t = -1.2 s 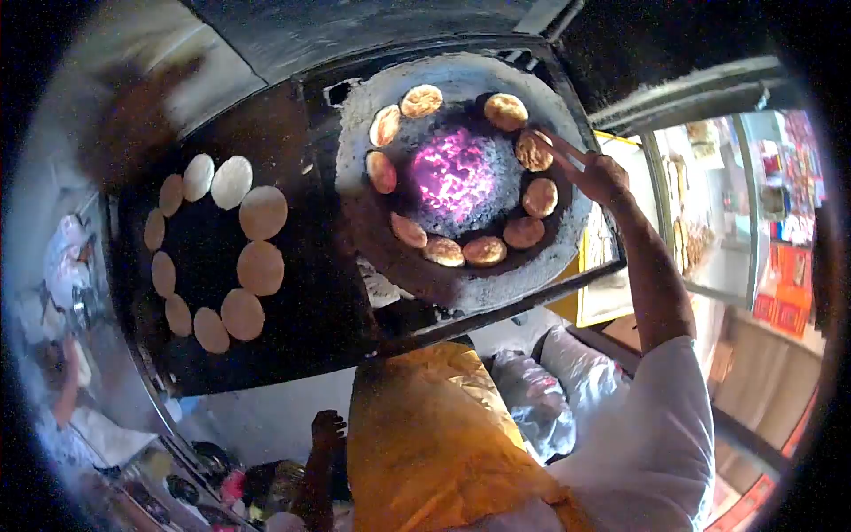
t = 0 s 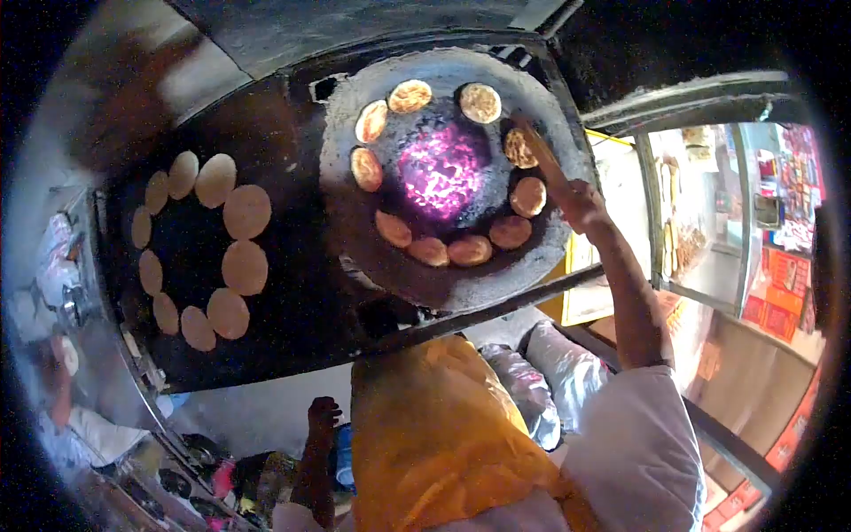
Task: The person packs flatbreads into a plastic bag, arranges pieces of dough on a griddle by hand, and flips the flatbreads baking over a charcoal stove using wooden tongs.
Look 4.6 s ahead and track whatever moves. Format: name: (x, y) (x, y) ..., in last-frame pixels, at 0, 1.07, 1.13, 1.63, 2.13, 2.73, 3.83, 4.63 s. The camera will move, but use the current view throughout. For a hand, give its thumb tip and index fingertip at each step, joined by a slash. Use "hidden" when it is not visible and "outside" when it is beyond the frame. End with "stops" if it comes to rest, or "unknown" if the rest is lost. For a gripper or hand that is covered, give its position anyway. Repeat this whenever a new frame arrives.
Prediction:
wooden tongs: (548, 162) (544, 175) (548, 173) (573, 213) (564, 199) (575, 209) (566, 223) (527, 270)
round toasted flatbread: (521, 148) (514, 129) stops
round toasted flatbread: (509, 231) (509, 231) (509, 231) (509, 231) (509, 231) (509, 231) (523, 207) (515, 222)
left hand: (326, 400)/(331, 400) (330, 393)/(331, 391) (329, 393)/(330, 392) (336, 387)/(338, 383) (341, 398)/(345, 396) (337, 392)/(339, 391) (343, 390)/(343, 387) (343, 387)/(343, 385)
right hand: (551, 192)/(557, 187) (554, 183)/(538, 186) (557, 181)/(544, 187) (596, 226)/(592, 202) (593, 220)/(592, 197) (592, 244)/(612, 225) (584, 247)/(592, 246) (559, 296)/(560, 258)

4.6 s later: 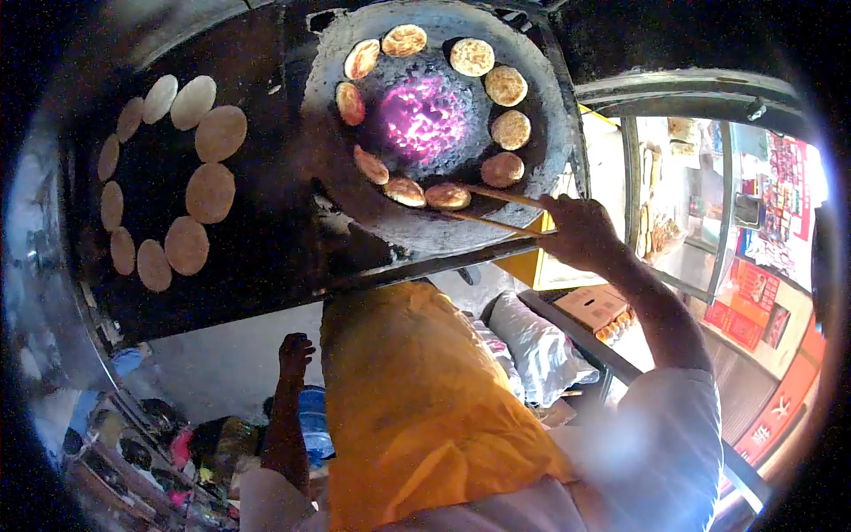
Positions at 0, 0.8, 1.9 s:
wooden tongs: (512, 211) (528, 211) (457, 195)
round toasted flatbread: (447, 196) (468, 189) (463, 193)
right hand: (545, 241)/(547, 203) (544, 220)/(548, 229) (502, 210)/(491, 186)

